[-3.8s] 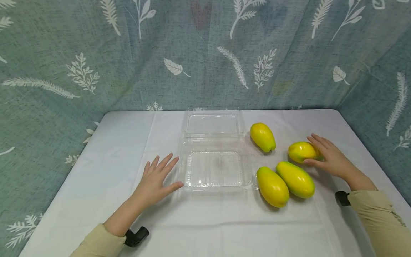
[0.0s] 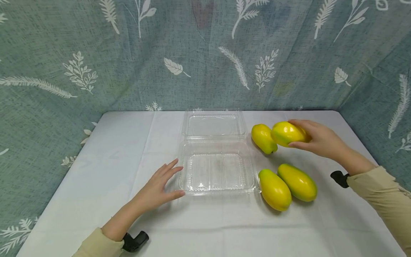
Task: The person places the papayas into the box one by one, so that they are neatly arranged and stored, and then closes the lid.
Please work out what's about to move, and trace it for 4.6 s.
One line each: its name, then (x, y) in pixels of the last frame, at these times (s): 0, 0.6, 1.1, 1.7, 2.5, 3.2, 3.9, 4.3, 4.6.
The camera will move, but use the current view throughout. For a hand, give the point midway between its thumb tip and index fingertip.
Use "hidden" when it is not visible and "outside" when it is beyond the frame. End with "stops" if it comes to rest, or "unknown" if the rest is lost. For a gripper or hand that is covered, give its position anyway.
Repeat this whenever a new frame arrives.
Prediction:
yellow-green papaya: (290, 135) (277, 133) (264, 137) (253, 141) (241, 146) (235, 148) (235, 154) stops
right hand: (281, 133) (268, 133) (256, 136) (244, 141) (232, 146) (226, 151) (223, 154) stops

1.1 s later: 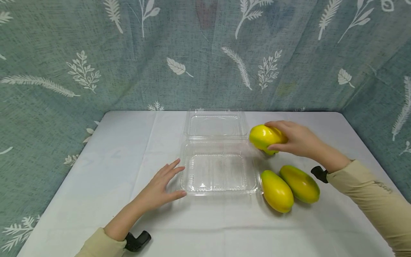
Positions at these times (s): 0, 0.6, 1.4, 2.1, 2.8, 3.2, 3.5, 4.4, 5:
yellow-green papaya: (267, 138) (255, 141) (244, 147) (237, 149) (237, 154) stops
right hand: (258, 137) (246, 141) (234, 147) (228, 151) (226, 154) (227, 154) (226, 155) (225, 155) (237, 149)

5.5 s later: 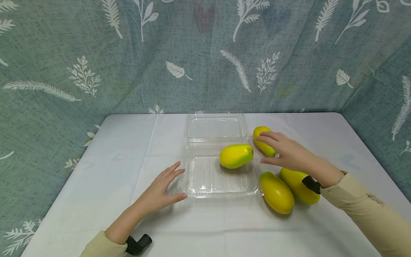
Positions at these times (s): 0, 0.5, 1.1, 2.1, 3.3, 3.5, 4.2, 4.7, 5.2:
yellow-green papaya: (300, 186) (300, 186) (300, 186) (300, 186) (299, 183) (298, 183) (295, 170) (288, 165) (277, 162)
right hand: (251, 151) (265, 155) (276, 162) (277, 170) (278, 172) (279, 172) (281, 161) (278, 158) (274, 156)

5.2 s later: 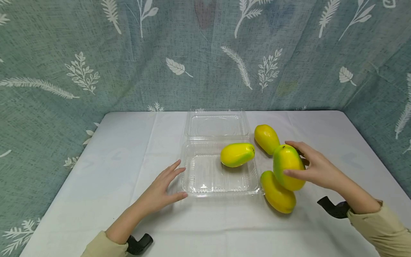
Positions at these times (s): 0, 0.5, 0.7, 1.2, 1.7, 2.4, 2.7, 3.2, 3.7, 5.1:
yellow-green papaya: (289, 168) (277, 166) (272, 166) (262, 168) (260, 171) (247, 176) (245, 177) stops
right hand: (276, 155) (268, 155) (265, 155) (259, 161) (257, 164) (248, 174) (245, 174) (242, 175) (243, 175) (263, 171)

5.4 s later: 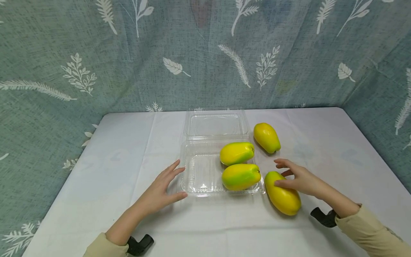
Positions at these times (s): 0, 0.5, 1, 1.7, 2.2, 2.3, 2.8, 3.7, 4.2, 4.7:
yellow-green papaya: (283, 193) (284, 196) (285, 197) (282, 186) (280, 179) (280, 177) (281, 174) (288, 177) (294, 180) (295, 178)
right hand: (265, 171) (268, 176) (267, 180) (269, 171) (271, 165) (271, 165) (274, 162) (282, 167) (291, 174) (291, 172)

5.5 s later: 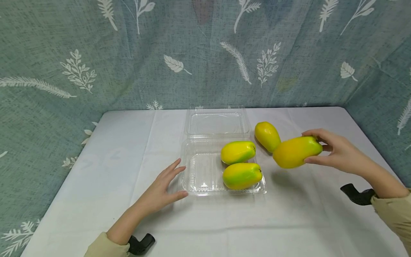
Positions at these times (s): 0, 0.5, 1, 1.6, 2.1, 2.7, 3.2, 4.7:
yellow-green papaya: (297, 152) (291, 139) (275, 132) (248, 132) (226, 136) (208, 141) (202, 145) (204, 154)
right hand: (294, 149) (290, 135) (274, 128) (246, 129) (223, 133) (202, 138) (193, 142) (198, 151)

